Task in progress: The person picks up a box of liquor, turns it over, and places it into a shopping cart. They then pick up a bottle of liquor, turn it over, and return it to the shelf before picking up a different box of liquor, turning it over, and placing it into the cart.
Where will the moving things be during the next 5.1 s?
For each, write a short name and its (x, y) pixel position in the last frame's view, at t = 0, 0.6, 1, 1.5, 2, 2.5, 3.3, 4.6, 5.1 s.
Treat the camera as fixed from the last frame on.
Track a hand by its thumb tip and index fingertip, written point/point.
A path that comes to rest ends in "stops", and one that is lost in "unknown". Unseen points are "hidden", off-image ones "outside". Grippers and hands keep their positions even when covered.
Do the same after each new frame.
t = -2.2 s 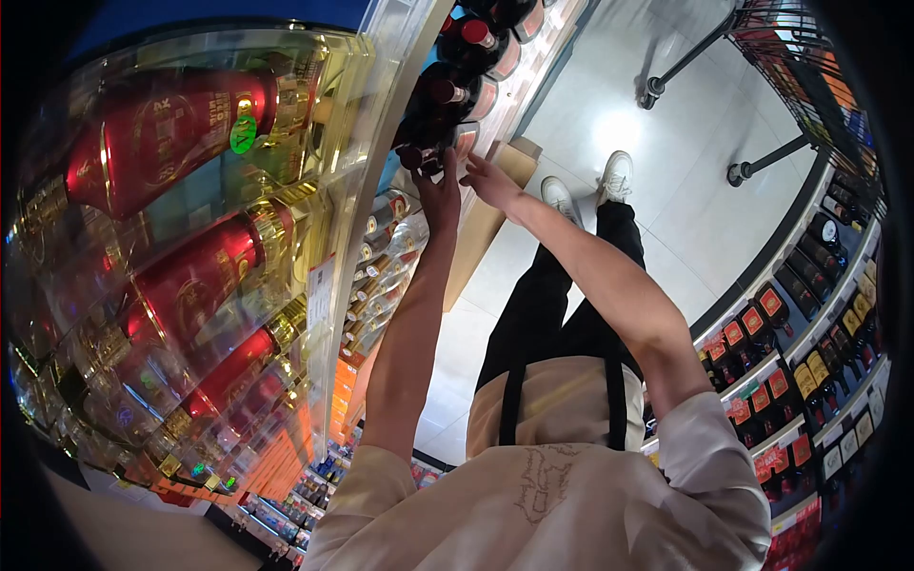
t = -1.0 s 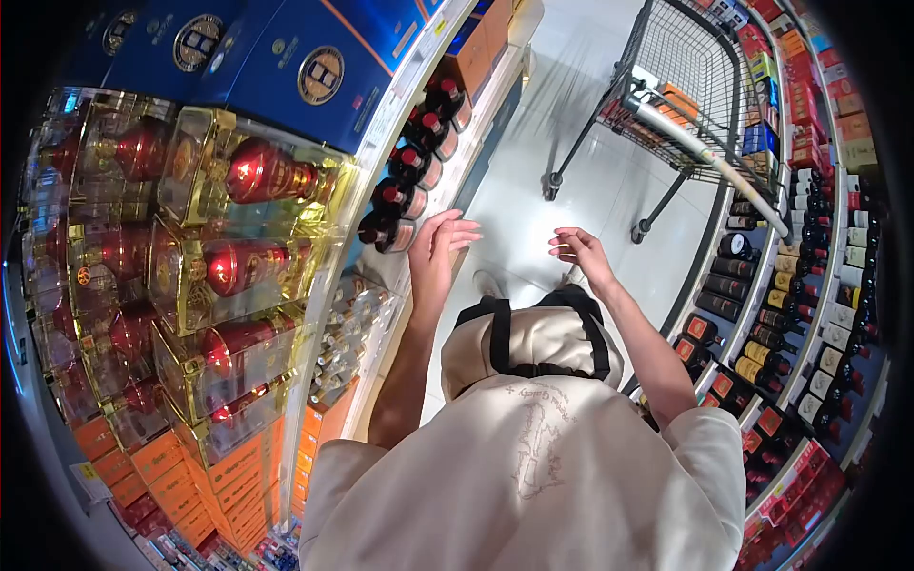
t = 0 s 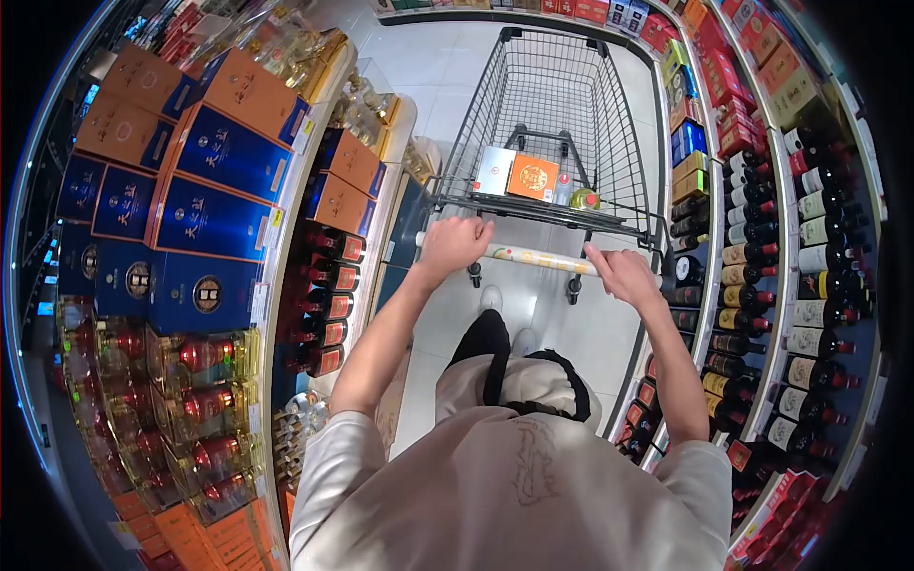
black wire shopping cart: (550, 150) (548, 147) (554, 124) (570, 89) (583, 57) (591, 42) (583, 15) outside outside
left hand: (489, 223)/(473, 236) (480, 177)/(472, 180) (478, 122)/(472, 126) (504, 64)/(497, 70) (543, 32)/(536, 38) (574, 20)/(565, 27) (599, 1)/(592, 16) outside outside
right hand: (591, 248)/(605, 280) (575, 207)/(588, 237) (576, 165)/(585, 182) (601, 102)/(605, 114) (631, 55)/(634, 64) (651, 34)/(654, 41) (655, 10)/(658, 13) outside outside

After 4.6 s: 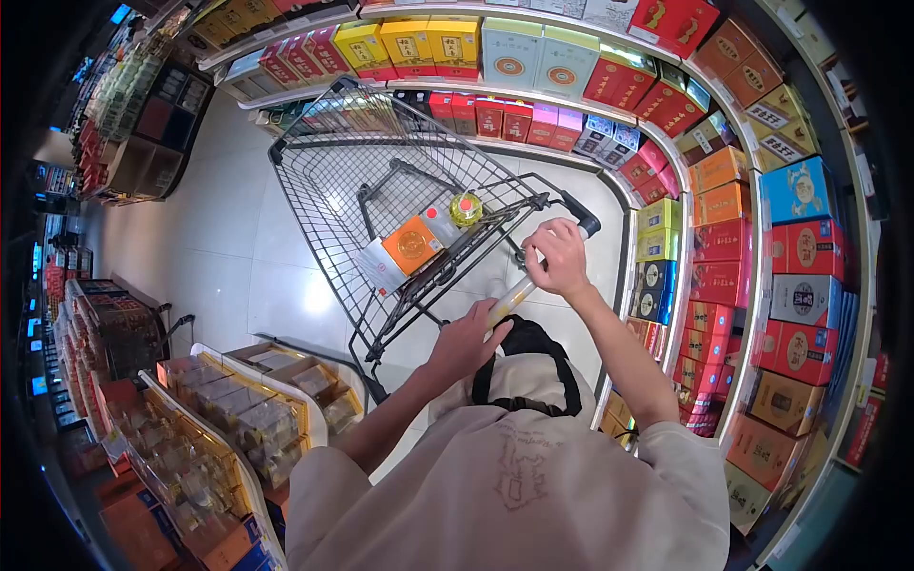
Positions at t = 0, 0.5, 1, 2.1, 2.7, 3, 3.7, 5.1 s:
black wire shopping cart: (400, 214) (352, 192) (310, 177) (276, 148) (278, 136) stops
left hand: (506, 326)/(494, 305) (457, 209)/(442, 203) (402, 153)/(390, 154) (359, 77)/(352, 71) outside outside outside outside
right hand: (530, 249)/(531, 249) (452, 169)/(452, 166) (385, 117)/(387, 117) (359, 49)/(358, 55) outside outside outside outside

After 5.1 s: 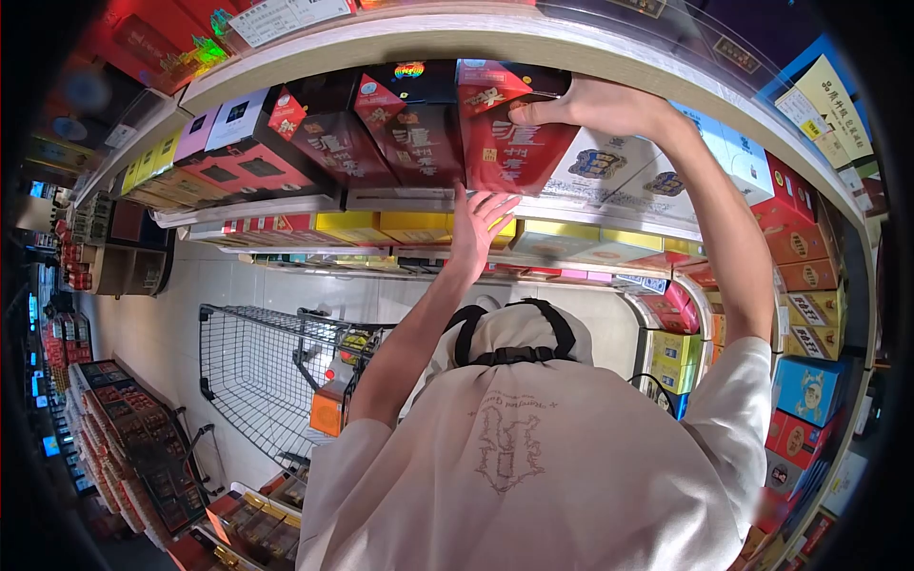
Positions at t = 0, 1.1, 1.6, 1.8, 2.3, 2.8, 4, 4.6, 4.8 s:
red and black liquor box: (514, 128) (513, 140) (512, 158) (520, 164) (530, 204) (539, 241) (594, 376) (582, 397) (575, 393)
left hand: (456, 182)/(495, 190) (465, 187)/(489, 188) (466, 202)/(488, 199) (465, 213)/(491, 205) (457, 222)/(496, 215) (447, 274)/(489, 254) (492, 425)/(560, 417) unknown
right hand: (518, 124)/(545, 93) (530, 161)/(530, 66) (544, 219)/(526, 96) (556, 229)/(532, 102) (570, 264)/(542, 144) (570, 335)/(552, 218) (700, 456)/(689, 366) (691, 410)/(655, 364) (681, 432)/(646, 383)

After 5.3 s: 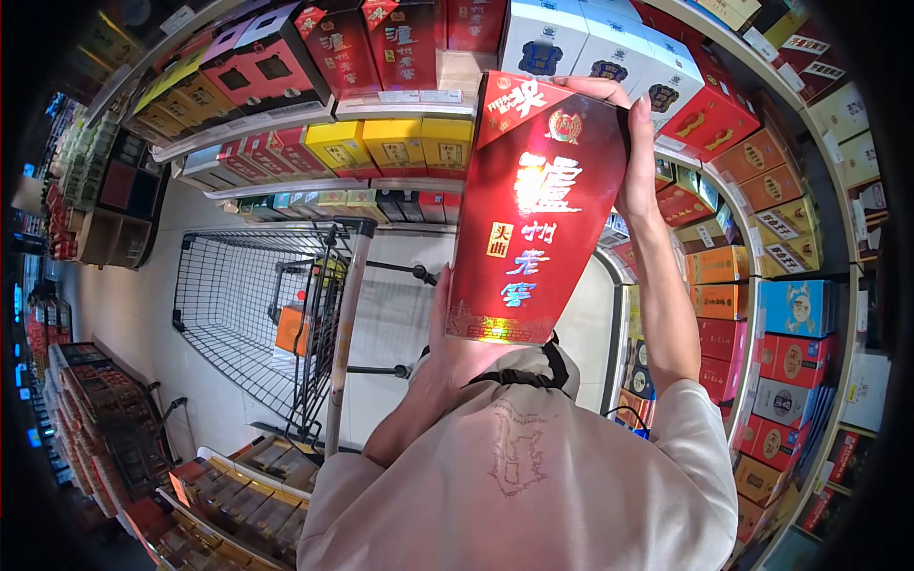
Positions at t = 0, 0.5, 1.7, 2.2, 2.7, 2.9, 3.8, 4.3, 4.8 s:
red and black liquor box: (536, 214) (531, 203) (538, 228) (541, 226) (536, 223) (536, 221) (526, 209) (535, 230) (535, 239)
left hand: (445, 271)/(512, 255) (416, 283)/(453, 253) (413, 299)/(409, 262) (409, 300)/(428, 266) (403, 296)/(432, 264) (403, 295)/(433, 263) (403, 272)/(431, 244) (394, 276)/(427, 249) (384, 305)/(392, 263)
right hand: (643, 92)/(566, 85) (672, 109)/(630, 113) (596, 110)/(570, 93) (668, 263)/(652, 259) (643, 197)/(619, 185) (619, 143)/(592, 128) (638, 142)/(599, 121) (646, 159)/(626, 150) (624, 136)/(578, 112)

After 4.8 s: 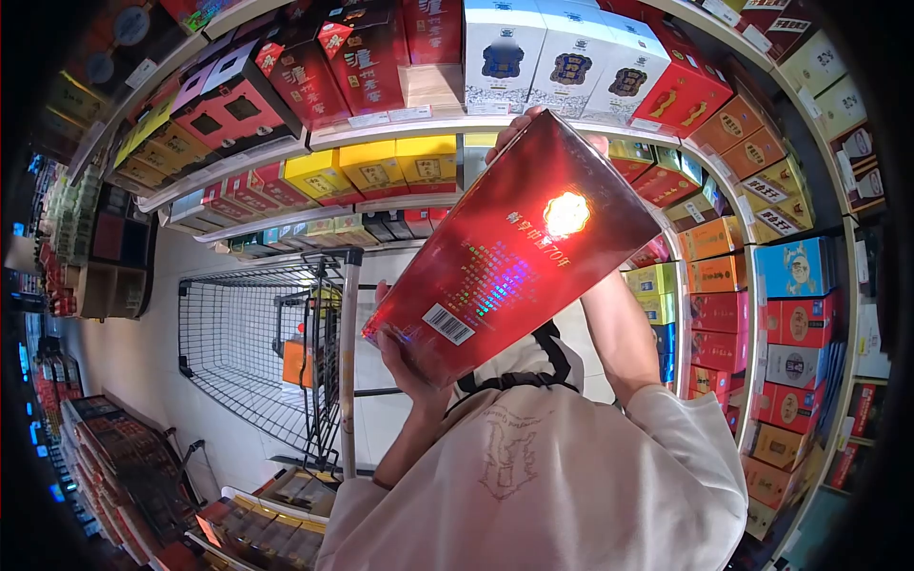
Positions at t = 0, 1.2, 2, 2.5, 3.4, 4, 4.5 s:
red and black liquor box: (514, 250) (515, 243) (532, 237) (542, 238) (492, 271) (478, 300) (479, 310)
left hand: (377, 334)/(381, 291) (425, 292)/(469, 279) (400, 295)/(459, 268) (376, 339)/(451, 279) (398, 281)/(448, 254) (399, 297)/(447, 273) (400, 304)/(448, 283)
right hand: (590, 132)/(540, 116) (626, 128)/(524, 104) (604, 136)/(558, 125) (624, 135)/(593, 123) (579, 296)/(531, 235) (514, 391)/(507, 291) (522, 397)/(509, 311)

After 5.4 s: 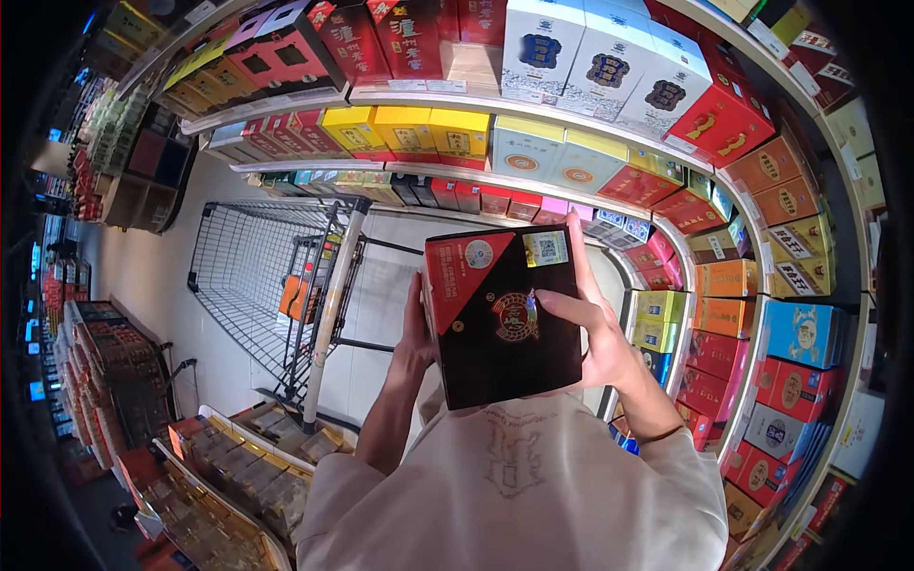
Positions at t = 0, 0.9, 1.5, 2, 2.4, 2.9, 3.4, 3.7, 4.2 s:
red and black liquor box: (506, 314) (302, 326) (185, 297) (188, 263) (213, 278) (227, 291) (241, 306) (246, 315) (245, 325)
left hand: (416, 281)/(464, 275) (264, 380)/(274, 351) (188, 361)/(201, 341) (194, 321)/(208, 303) (234, 318)/(242, 309) (245, 324)/(252, 317) (251, 329)/(255, 315) (249, 338)/(258, 320) (249, 329)/(254, 323)
right hand: (526, 385)/(536, 296) (362, 274)/(291, 239) (172, 285)/(161, 221) (172, 248)/(161, 225) (201, 277)/(176, 260) (220, 291)/(193, 280) (244, 306)/(216, 301) (256, 313)/(229, 311) (257, 325)/(233, 320)

